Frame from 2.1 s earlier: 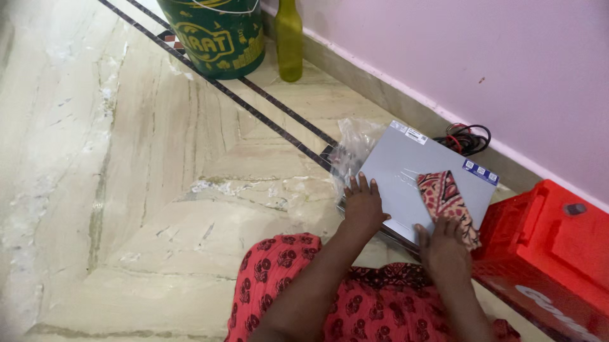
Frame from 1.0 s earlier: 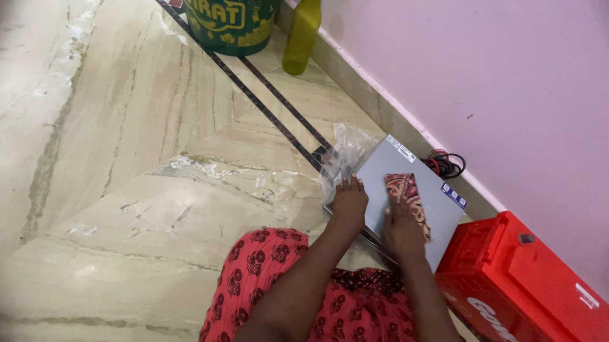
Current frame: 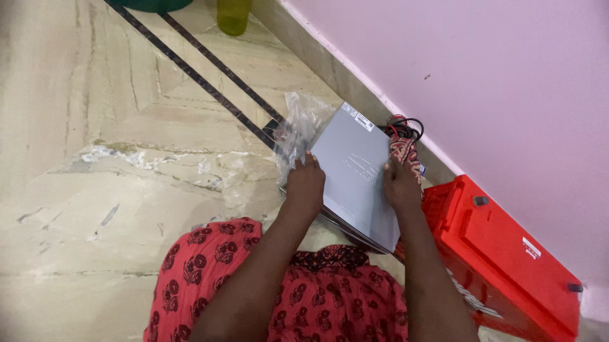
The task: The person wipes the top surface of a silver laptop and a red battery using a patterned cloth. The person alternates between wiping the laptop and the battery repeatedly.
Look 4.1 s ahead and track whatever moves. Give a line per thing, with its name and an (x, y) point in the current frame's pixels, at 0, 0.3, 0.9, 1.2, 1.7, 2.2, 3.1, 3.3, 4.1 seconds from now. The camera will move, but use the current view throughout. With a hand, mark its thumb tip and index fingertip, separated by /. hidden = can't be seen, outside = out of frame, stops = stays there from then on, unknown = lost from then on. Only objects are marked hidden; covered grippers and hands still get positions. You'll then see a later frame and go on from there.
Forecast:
red patterned cloth: (405, 157) (372, 137) (358, 197) (385, 173) (412, 152) (409, 201) (373, 158) (372, 135) (355, 191)
left hand: (310, 190)/(311, 156) (310, 193)/(310, 156) (316, 197)/(314, 152) (318, 199)/(320, 156) (324, 209)/(320, 160) (325, 205)/(322, 157) (380, 180)/(379, 156) (381, 156)/(376, 133) (359, 221)/(356, 191)
right hand: (386, 167)/(393, 156) (351, 147)/(357, 133) (339, 216)/(342, 197) (370, 188)/(374, 176) (392, 158)/(402, 148) (365, 192)/(392, 199) (375, 234)/(395, 221) (377, 237)/(397, 223) (385, 247)/(399, 234)

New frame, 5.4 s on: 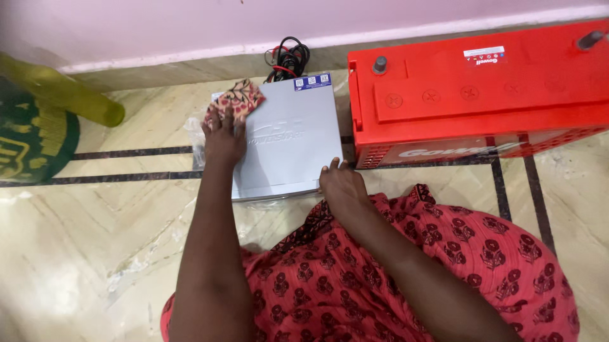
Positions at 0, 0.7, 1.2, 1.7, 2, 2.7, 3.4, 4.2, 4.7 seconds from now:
red patterned cloth: (235, 103) (301, 175) (277, 120) (277, 87) (279, 126) (251, 147) (267, 77) (267, 170) (236, 112)
left hand: (246, 123)/(238, 108) (290, 191)/(290, 168) (243, 172)/(223, 156) (244, 174)/(218, 156) (244, 174)/(218, 155) (240, 174)/(226, 156) (250, 177)/(218, 154) (290, 191)/(286, 161) (264, 122)/(247, 101)
right hand: (334, 185)/(330, 164) (299, 188)/(301, 168) (269, 141)/(268, 125) (273, 110)/(275, 90) (274, 151)/(277, 127) (246, 172)/(243, 155) (263, 99)/(265, 79) (281, 191)/(283, 180) (296, 182)/(291, 154)

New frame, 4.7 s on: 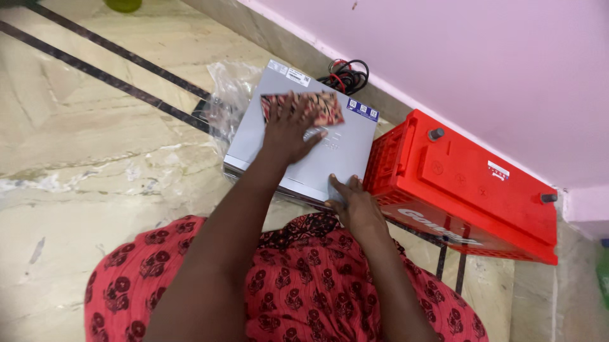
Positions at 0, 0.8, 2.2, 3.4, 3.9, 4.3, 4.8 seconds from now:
red patterned cloth: (303, 109) (279, 121) (293, 175) (350, 116) (355, 133) (327, 180) (297, 134)
left hand: (323, 135)/(316, 106) (305, 151)/(290, 117) (263, 151)/(256, 132) (274, 163)/(257, 128) (275, 161)/(258, 128) (277, 161)/(258, 129) (289, 152)/(260, 123)
right hand: (329, 204)/(333, 177) (324, 203)/(329, 177) (286, 194)/(291, 175) (321, 117)/(328, 97) (321, 135)/(339, 115) (288, 191)/(299, 161) (269, 154)/(270, 124)

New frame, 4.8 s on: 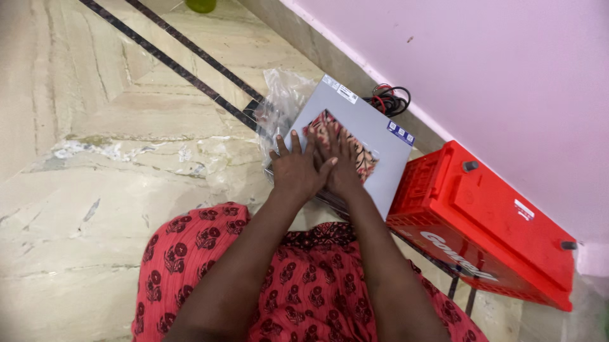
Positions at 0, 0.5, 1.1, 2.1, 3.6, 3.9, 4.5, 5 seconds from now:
red patterned cloth: (341, 145) (388, 136) (374, 187) (373, 122) (367, 163) (371, 126) (350, 122) (335, 182)
left hand: (334, 161)/(310, 130) (333, 167)/(312, 137) (332, 161)/(313, 138) (339, 163)/(315, 134) (371, 195)/(373, 164) (380, 153)/(377, 123) (347, 148)/(339, 118) (345, 221)/(334, 180)
right hand: (311, 160)/(316, 132) (360, 128)/(366, 113) (338, 189)/(350, 165) (339, 122)/(347, 102) (380, 216)/(389, 202) (364, 213)/(385, 186) (362, 218)/(383, 190) (364, 221)/(381, 194)

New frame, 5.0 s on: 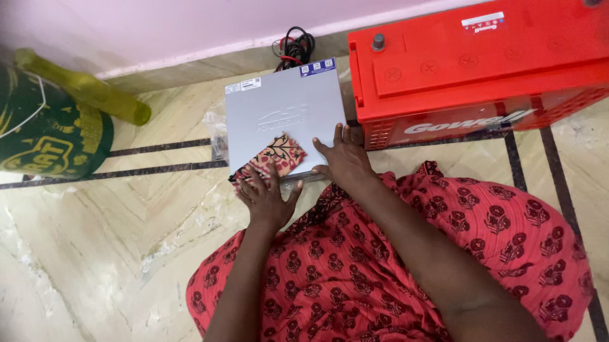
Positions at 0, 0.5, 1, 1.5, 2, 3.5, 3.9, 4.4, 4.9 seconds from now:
red patterned cloth: (268, 162) (289, 107) (288, 105) (295, 153) (297, 124) (314, 136) (311, 169) (310, 178) (294, 193)
left hand: (301, 184)/(271, 160) (316, 122)/(295, 101) (312, 122)/(293, 100) (318, 179)/(303, 152) (309, 142)/(305, 120) (329, 154)/(321, 130) (310, 205)/(314, 173) (295, 191)/(292, 174) (283, 184)/(286, 172)
right hand: (314, 172)/(313, 138) (316, 172)/(315, 139) (316, 172)/(314, 138) (324, 172)/(315, 135) (313, 144)/(315, 117) (334, 150)/(332, 125) (355, 178)/(331, 160) (332, 177)/(337, 168) (306, 203)/(309, 162)

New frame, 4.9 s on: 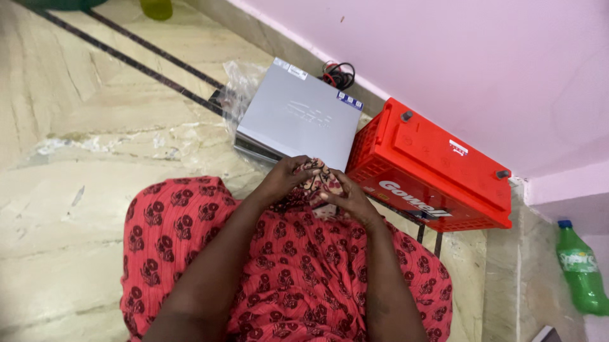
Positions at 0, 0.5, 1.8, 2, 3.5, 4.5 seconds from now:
red patterned cloth: (312, 183) (433, 129) (424, 169) (441, 185) (531, 187) (484, 184)
left hand: (317, 171)/(317, 164) (309, 161)/(309, 148) (408, 177)/(427, 134) (407, 180)/(425, 133) (409, 175)/(421, 126) (405, 176)/(419, 129)
right hand: (321, 196)/(329, 168) (431, 152)/(436, 130) (437, 200)/(423, 181) (453, 199)/(448, 185) (516, 199)/(524, 176) (455, 188)/(481, 169)

